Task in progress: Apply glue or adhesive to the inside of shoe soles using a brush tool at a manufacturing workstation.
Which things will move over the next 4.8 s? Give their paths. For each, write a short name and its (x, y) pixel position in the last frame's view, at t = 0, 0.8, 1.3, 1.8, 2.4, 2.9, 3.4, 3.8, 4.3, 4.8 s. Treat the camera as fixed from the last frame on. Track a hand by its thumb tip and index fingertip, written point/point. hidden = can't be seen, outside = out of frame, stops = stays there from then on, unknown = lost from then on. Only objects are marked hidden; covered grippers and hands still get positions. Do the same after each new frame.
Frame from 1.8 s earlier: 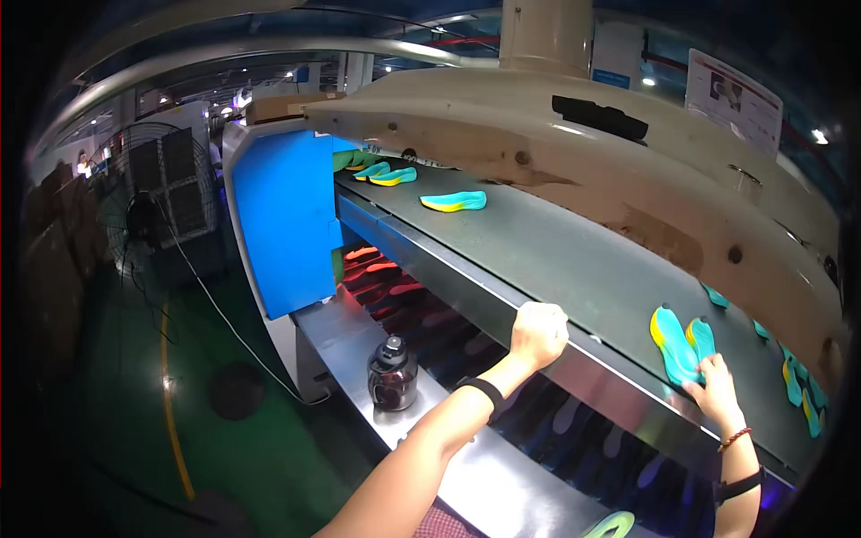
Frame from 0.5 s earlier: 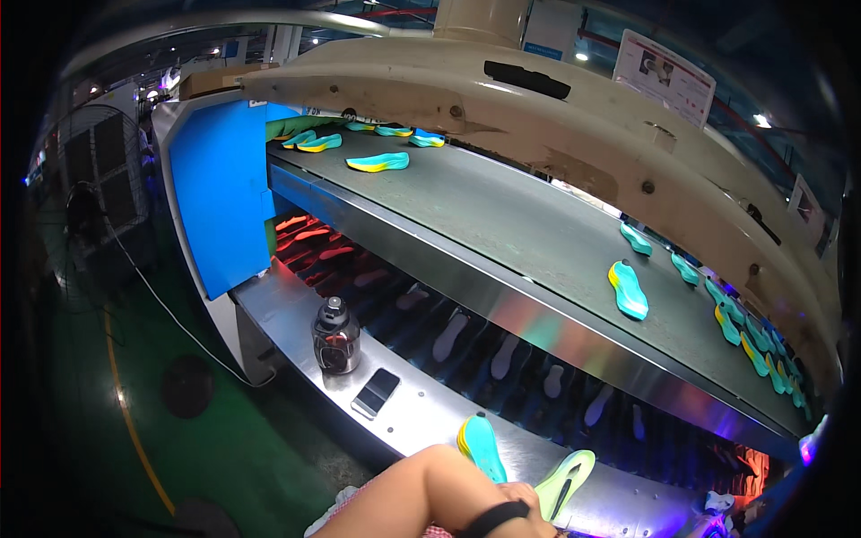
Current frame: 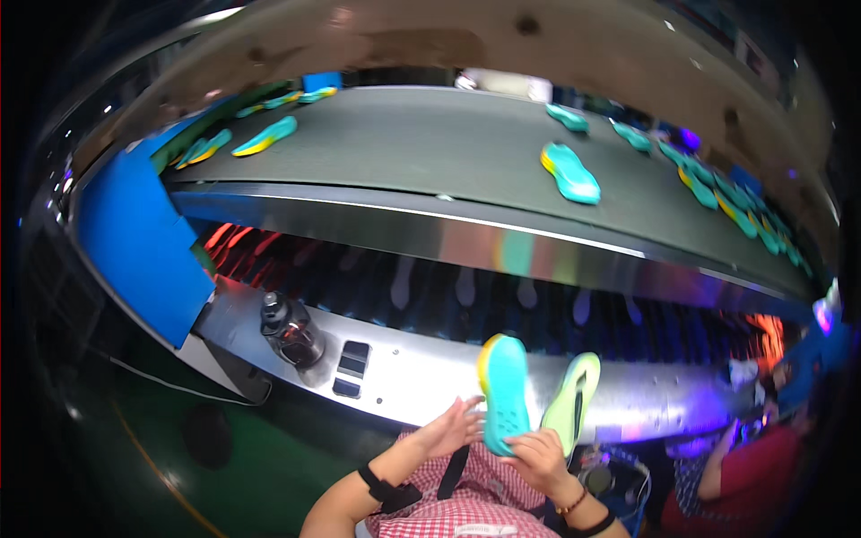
teal and yellow shoe sole: (503, 393) (386, 420) (436, 400) (478, 408) (452, 394) (469, 402) (438, 376) (443, 371) (516, 382) (506, 419)
black-handled glue brush: (579, 401) (575, 411) (579, 381) (522, 392) (506, 438) (522, 431) (531, 463) (535, 429) (524, 454) (553, 457)
left hand: (464, 398)/(491, 401) (376, 411)/(394, 409) (391, 383)/(444, 382) (433, 378)/(494, 380) (412, 373)/(465, 372) (423, 368)/(490, 377) (369, 360)/(453, 344) (371, 354)/(458, 337) (466, 390)/(497, 387) (476, 410)/(499, 413)
right hand: (503, 460)/(511, 448) (587, 434)/(570, 426) (595, 386)/(588, 379) (522, 397)/(521, 384) (494, 444)/(488, 430) (511, 443)/(499, 425) (520, 476)/(510, 463) (536, 439)/(529, 423) (520, 463)/(511, 444) (550, 473)/(538, 461)

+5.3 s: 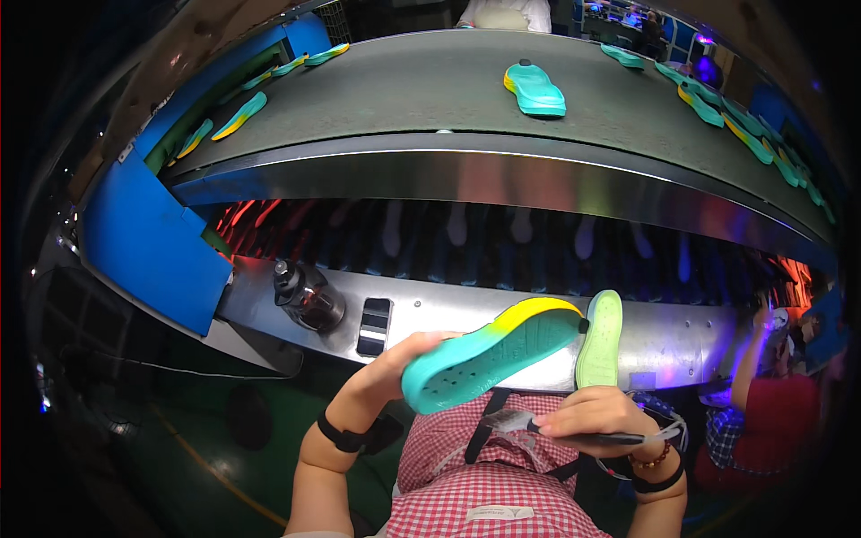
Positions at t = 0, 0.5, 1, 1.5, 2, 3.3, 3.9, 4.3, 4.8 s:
teal and yellow shoe sole: (492, 354) (466, 350) (458, 347) (469, 302) (494, 295) (522, 363) (513, 326) (261, 103) (263, 100)
teal and yellow shoe sole: (534, 89) (534, 89) (534, 89) (534, 89) (534, 89) (534, 89) (534, 89) (534, 89) (521, 72)
black-handled glue brush: (561, 430) (513, 398) (524, 444) (549, 380) (560, 406) (594, 403) (585, 372) (639, 359) (627, 363)
left hand: (440, 335)/(477, 339) (408, 323)/(479, 312) (389, 322)/(467, 299) (421, 321)/(477, 293) (438, 322)/(499, 296) (497, 352)/(524, 349) (475, 330)/(509, 322) (276, 132)/(296, 111) (529, 116)/(510, 108)
right hand: (562, 440)/(548, 431) (510, 407)/(506, 392) (514, 448)/(503, 431) (551, 395)/(544, 380) (549, 423)/(540, 404) (591, 416)/(578, 402) (587, 376)/(582, 359) (653, 362)/(649, 348) (622, 370)/(626, 352)

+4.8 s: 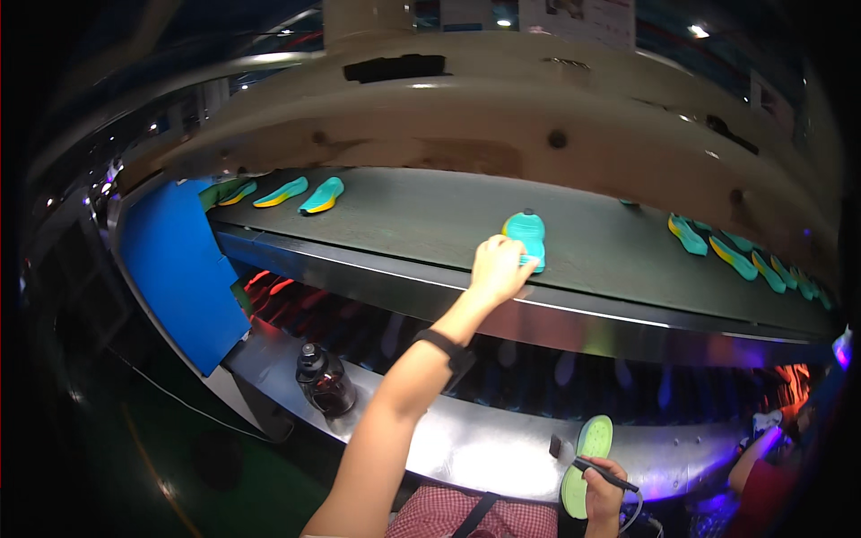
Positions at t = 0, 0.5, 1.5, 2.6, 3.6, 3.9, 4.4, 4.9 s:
teal and yellow shoe sole: (525, 242) (472, 413) (488, 451) (473, 423) (532, 476) (515, 470) (468, 451) (476, 458)
black-handled glue brush: (592, 468) (595, 471) (535, 492) (535, 502) (554, 514) (561, 510) (549, 496) (526, 521)
left hand: (535, 262)/(522, 254) (442, 411)/(480, 413) (443, 430)/(498, 434) (404, 408)/(480, 407) (504, 468)/(518, 471) (475, 460)/(496, 466) (425, 411)/(483, 410) (423, 424)/(481, 417)
right hand: (587, 473)/(593, 459) (592, 476)/(596, 461) (523, 499)/(518, 485) (522, 516)/(519, 501) (552, 523)/(540, 515) (564, 520)/(553, 510) (541, 503)/(540, 487) (518, 530)/(515, 515)

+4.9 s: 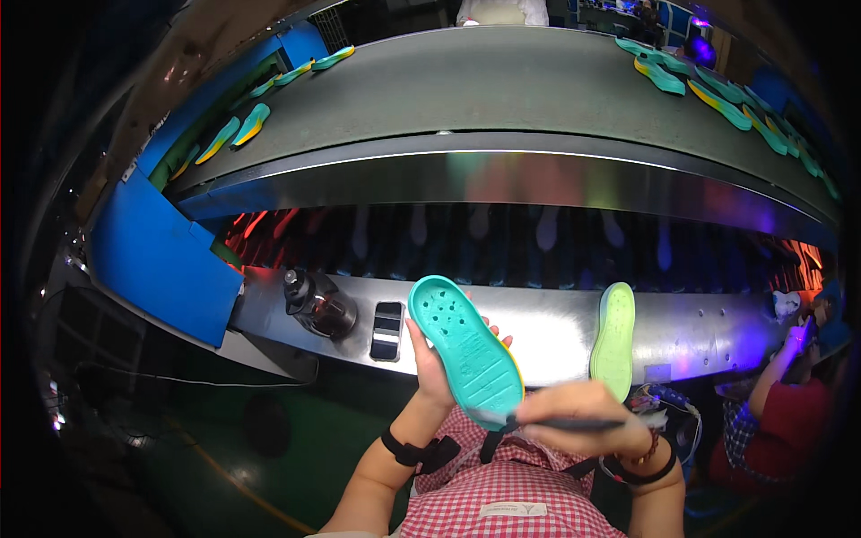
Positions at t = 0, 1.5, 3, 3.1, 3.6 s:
teal and yellow shoe sole: (465, 350) (492, 294) (524, 355) (531, 354) (514, 342)
black-handled glue brush: (541, 422) (555, 407) (563, 414) (553, 407) (577, 356)
left hand: (406, 321)/(470, 298) (430, 320)/(489, 295) (487, 348)/(521, 339) (491, 346)/(524, 336) (481, 341)/(512, 326)
right hand: (533, 434)/(526, 416) (543, 422)/(536, 407) (570, 419)/(553, 400) (559, 414)/(543, 395) (566, 360)/(564, 345)

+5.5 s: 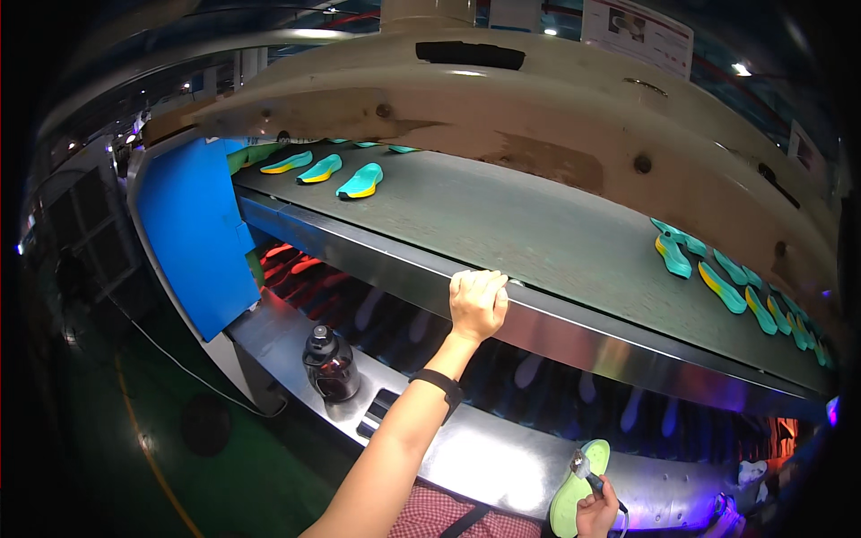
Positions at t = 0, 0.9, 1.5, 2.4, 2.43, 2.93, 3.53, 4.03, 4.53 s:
teal and yellow shoe sole: (673, 254) (673, 254) (673, 254) hidden hidden hidden (627, 281) (578, 379) (433, 457)
teal and yellow shoe sole: (722, 288) (722, 288) (722, 288) hidden hidden hidden (661, 272) (646, 288) (646, 288)
right hand: (601, 485)/(595, 472) (604, 486)/(596, 486) (586, 498)/(567, 490) (685, 278)/(696, 276) (682, 275)/(693, 273) (690, 316)/(702, 312) (639, 316)/(655, 313) (569, 442)/(581, 436) (588, 498)/(572, 498)

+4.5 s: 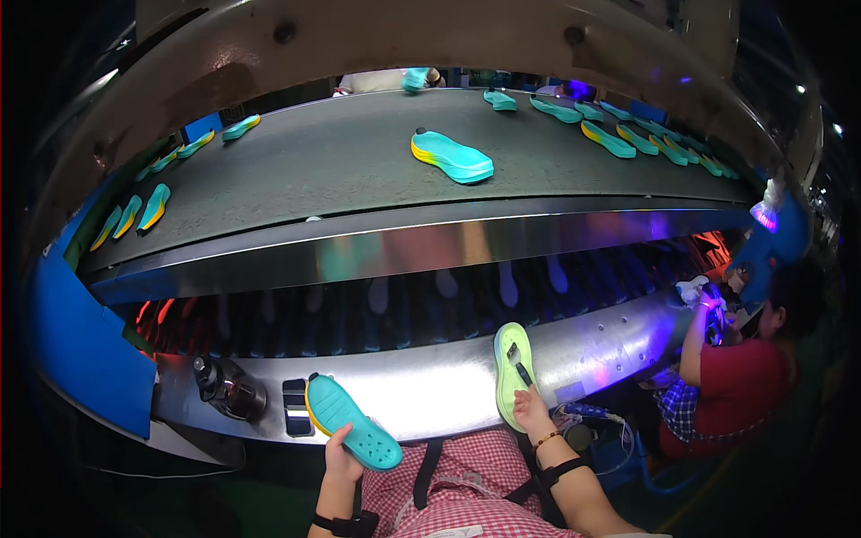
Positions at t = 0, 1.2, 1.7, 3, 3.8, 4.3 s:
black-handled glue brush: (522, 370) (460, 392) (426, 380) (455, 448) (463, 436) (486, 450)
teal and yellow shoe sole: (351, 422) (407, 415) (410, 414) (352, 404) (402, 381) (447, 422)
left hand: (350, 427)/(360, 415) (358, 401)/(407, 384) (359, 402)/(408, 380) (288, 407)/(349, 371) (362, 406)/(398, 388) (411, 422)/(436, 420)
right hand: (532, 383)/(517, 390) (467, 396)/(462, 382) (425, 384)/(421, 373) (454, 461)/(437, 448) (462, 451)/(446, 437) (499, 459)/(478, 456)

